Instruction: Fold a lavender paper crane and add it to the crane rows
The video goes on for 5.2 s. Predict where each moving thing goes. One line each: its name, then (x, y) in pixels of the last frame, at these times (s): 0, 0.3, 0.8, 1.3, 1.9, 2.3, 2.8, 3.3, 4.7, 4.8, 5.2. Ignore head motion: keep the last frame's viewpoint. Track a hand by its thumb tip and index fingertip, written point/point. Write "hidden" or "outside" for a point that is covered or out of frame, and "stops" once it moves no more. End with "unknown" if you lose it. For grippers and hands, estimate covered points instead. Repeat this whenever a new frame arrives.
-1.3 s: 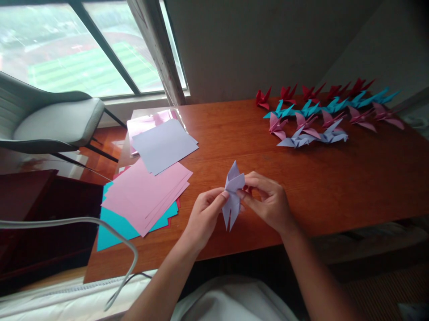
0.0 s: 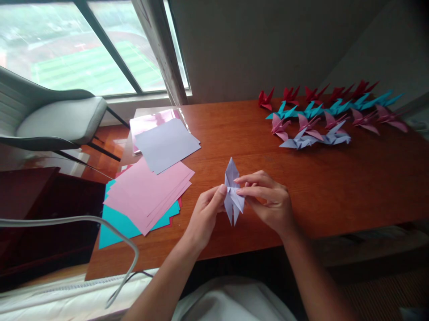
lavender paper crane: (233, 193) (232, 189) (232, 186) (233, 185) (233, 188) (233, 188) (233, 188) (236, 188) (238, 191) (238, 192) (240, 185)
left hand: (227, 187)/(239, 197) (234, 189)/(242, 194) (238, 191)/(241, 190) (240, 192)/(245, 192) (238, 189)/(243, 197) (238, 190)/(239, 201) (239, 189)/(243, 197) (242, 190)/(244, 200) (242, 194)/(240, 209) (242, 195)/(240, 207) (249, 200)/(245, 201)
right hand: (243, 194)/(235, 196) (244, 193)/(237, 192) (239, 188)/(236, 186) (239, 190)/(237, 186) (237, 191)/(235, 190) (237, 193)/(235, 190) (237, 191)/(236, 191) (239, 190)/(239, 191) (240, 190)/(248, 199) (240, 191)/(246, 199) (243, 187)/(250, 195)

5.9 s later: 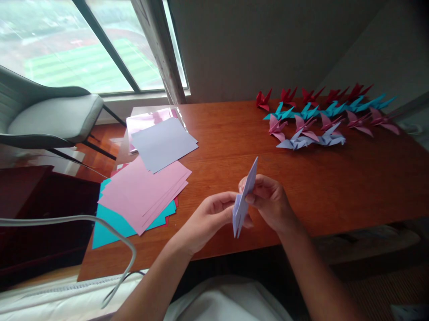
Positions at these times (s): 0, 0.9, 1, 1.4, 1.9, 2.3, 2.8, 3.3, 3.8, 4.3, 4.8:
lavender paper crane: (243, 198) (237, 193) (237, 192) (233, 202) (233, 206) (233, 198) (228, 199) (230, 198) (231, 201) (232, 201) (236, 205)
left hand: (245, 206)/(252, 208) (238, 197)/(245, 198) (238, 197)/(244, 199) (236, 195)/(240, 200) (231, 194)/(239, 194) (233, 193)/(240, 194) (224, 189)/(232, 188) (233, 190)/(238, 191) (234, 192)/(239, 194) (235, 192)/(239, 195) (235, 195)/(235, 201)
right hand: (243, 198)/(244, 190) (237, 194)/(239, 194) (236, 193)/(237, 195) (235, 194)/(227, 189) (236, 198)/(223, 196) (240, 194)/(235, 186) (235, 198)/(223, 202) (234, 191)/(234, 187) (236, 190)/(238, 192) (237, 191)/(239, 194) (238, 195)/(241, 197)

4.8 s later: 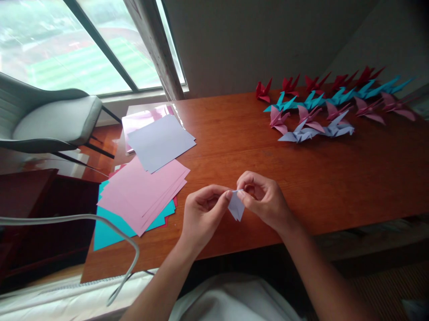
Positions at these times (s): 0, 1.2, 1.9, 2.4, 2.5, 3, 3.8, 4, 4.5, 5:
lavender paper crane: (235, 204) (236, 196) (236, 198) (233, 197) (234, 197) (232, 192) (221, 190) (222, 188) (221, 183) (222, 184)
left hand: (234, 193)/(235, 199) (242, 200)/(240, 197) (240, 196)/(238, 201) (234, 191)/(234, 200) (236, 191)/(235, 198) (245, 200)/(239, 198) (215, 184)/(217, 193) (215, 184)/(225, 187) (235, 191)/(236, 185) (224, 194)/(231, 192)
right hand: (238, 193)/(240, 196) (238, 184)/(243, 190) (238, 185)/(242, 190) (238, 186)/(240, 195) (238, 186)/(241, 195) (238, 183)/(239, 192) (227, 200)/(230, 182) (228, 200)/(233, 182) (233, 190)/(235, 181) (235, 190)/(230, 186)

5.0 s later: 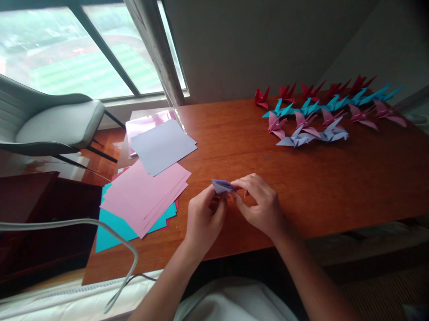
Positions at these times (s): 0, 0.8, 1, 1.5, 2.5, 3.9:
lavender paper crane: (223, 186) (233, 183) (233, 184) (236, 188) (233, 209) (233, 211)
left hand: (224, 197)/(231, 194) (231, 195)/(225, 188) (231, 194)/(230, 192) (234, 197)/(233, 199) (234, 199)/(234, 201) (233, 196)/(228, 199)
right hand: (235, 192)/(230, 189) (234, 192)/(232, 191) (232, 194)/(233, 195) (235, 195)/(237, 196) (232, 209)/(234, 210) (228, 206)/(228, 205)

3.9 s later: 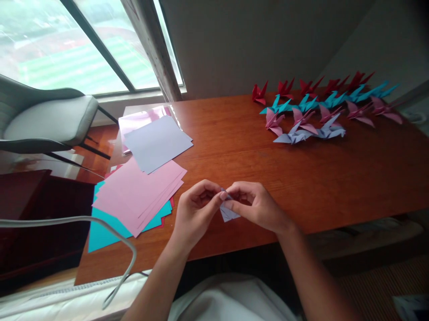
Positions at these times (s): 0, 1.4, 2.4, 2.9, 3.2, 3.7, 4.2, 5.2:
lavender paper crane: (229, 209) (231, 190) (235, 198) (234, 205) (234, 203) (233, 198) (234, 199) (229, 190)
left hand: (228, 194)/(223, 197) (240, 201)/(238, 205) (241, 204)/(239, 209) (238, 201)/(242, 212) (241, 203)/(242, 212) (242, 209)/(237, 212) unknown
right hand: (224, 205)/(224, 203) (233, 190)/(237, 197) (236, 187)/(238, 192) (232, 192)/(235, 197) (233, 191)/(235, 196) (235, 187)/(238, 191) (236, 186)/(238, 190) (232, 190)/(233, 192)

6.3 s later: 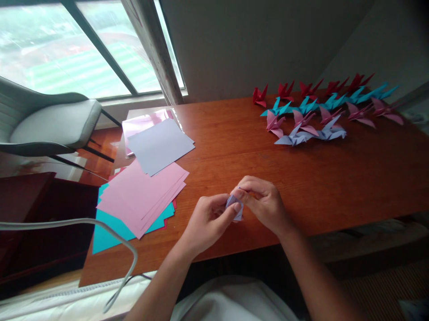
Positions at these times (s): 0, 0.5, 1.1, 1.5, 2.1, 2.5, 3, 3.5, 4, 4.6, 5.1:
lavender paper crane: (235, 205) (233, 199) (228, 188) (231, 188) (232, 186) (225, 186) (223, 188) (222, 186) (233, 188) (234, 194) (241, 201)
left hand: (244, 206)/(242, 218) (241, 202)/(241, 212) (225, 196)/(230, 183) (231, 200)/(236, 184) (226, 194)/(227, 192) (226, 191)/(232, 197) (226, 194)/(231, 195) (229, 194)/(229, 192) (230, 197)/(231, 206) (230, 199)/(230, 205) (239, 201)/(235, 212)
right hand: (234, 193)/(235, 201) (234, 191)/(231, 192) (230, 193)/(231, 181) (235, 189)/(230, 180) (240, 188)/(236, 174) (235, 191)/(228, 189) (234, 194)/(226, 193) (233, 198)/(224, 198) (250, 175)/(248, 177) (238, 193)/(234, 197) (249, 196)/(249, 205)

